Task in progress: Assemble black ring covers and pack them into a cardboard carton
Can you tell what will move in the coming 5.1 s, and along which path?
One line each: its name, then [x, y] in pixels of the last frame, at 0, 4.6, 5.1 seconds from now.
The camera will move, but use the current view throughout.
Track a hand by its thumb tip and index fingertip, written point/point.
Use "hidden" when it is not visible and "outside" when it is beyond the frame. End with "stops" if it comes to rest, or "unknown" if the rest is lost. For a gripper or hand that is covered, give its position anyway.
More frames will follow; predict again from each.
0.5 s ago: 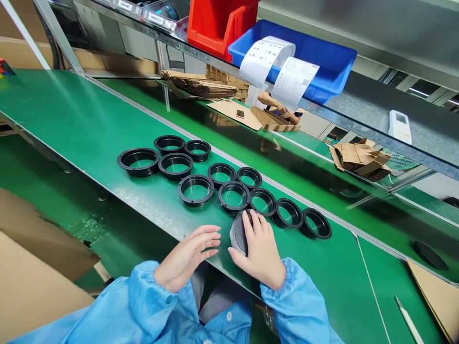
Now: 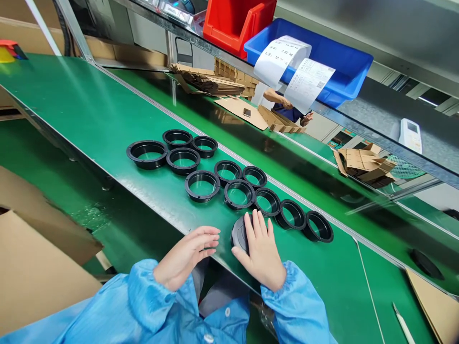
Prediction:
flat cardboard sheet: [437, 308] [381, 284] hidden
left hand: [217, 237]/[219, 234] outside/[341, 232] unknown

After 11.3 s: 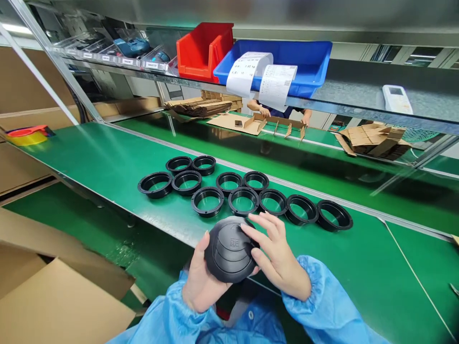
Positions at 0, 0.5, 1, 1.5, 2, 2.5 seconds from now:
round black vent cover: [232, 249] [244, 254] [244, 248] [245, 249] [245, 249] [242, 243]
left hand: [209, 235]/[234, 230] [225, 234]/[247, 234] [228, 229]/[248, 230] [224, 231]/[249, 231] [226, 231]/[251, 233] [230, 229]/[245, 227]
right hand: [255, 252]/[244, 230] [260, 246]/[245, 241] [275, 235]/[257, 234] [277, 232]/[262, 227] [275, 227]/[261, 226] [242, 287]/[240, 242]

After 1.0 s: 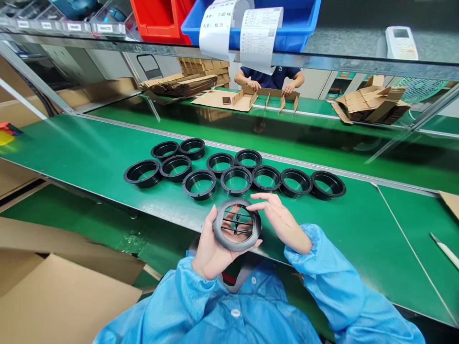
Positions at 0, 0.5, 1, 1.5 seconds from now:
right hand: [265, 208]/[247, 210] [267, 206]/[252, 203] [265, 201]/[253, 202] [236, 259]/[232, 219]

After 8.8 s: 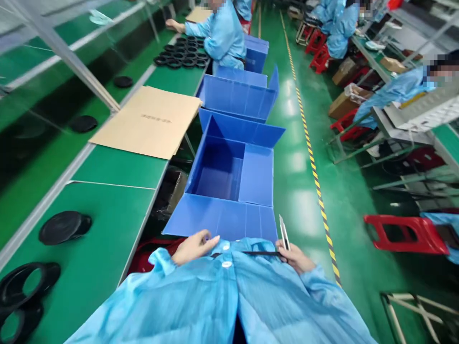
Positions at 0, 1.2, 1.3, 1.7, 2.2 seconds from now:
white utility knife: [284, 234] [234, 219] [228, 220] [233, 215] [228, 228]
left hand: [221, 242]/[215, 241] [177, 284]/[181, 280] [177, 280]/[176, 276] [164, 286]/[169, 284] [139, 272]/[145, 277]
right hand: [279, 248]/[276, 250] [224, 236]/[231, 233] [219, 239]/[226, 236] [222, 235]/[230, 232] [219, 245]/[226, 245]

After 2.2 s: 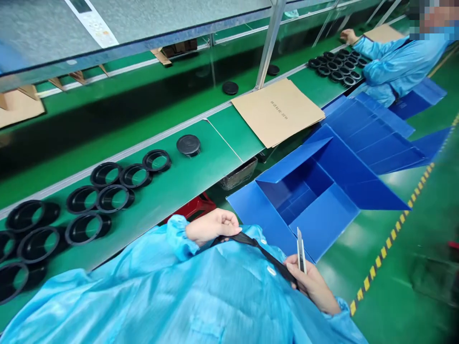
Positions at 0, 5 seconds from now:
white utility knife: [301, 253] [258, 175]
left hand: [246, 232]/[235, 233] [302, 293]/[280, 276]
right hand: [288, 261]/[284, 263] [283, 284]/[287, 268]

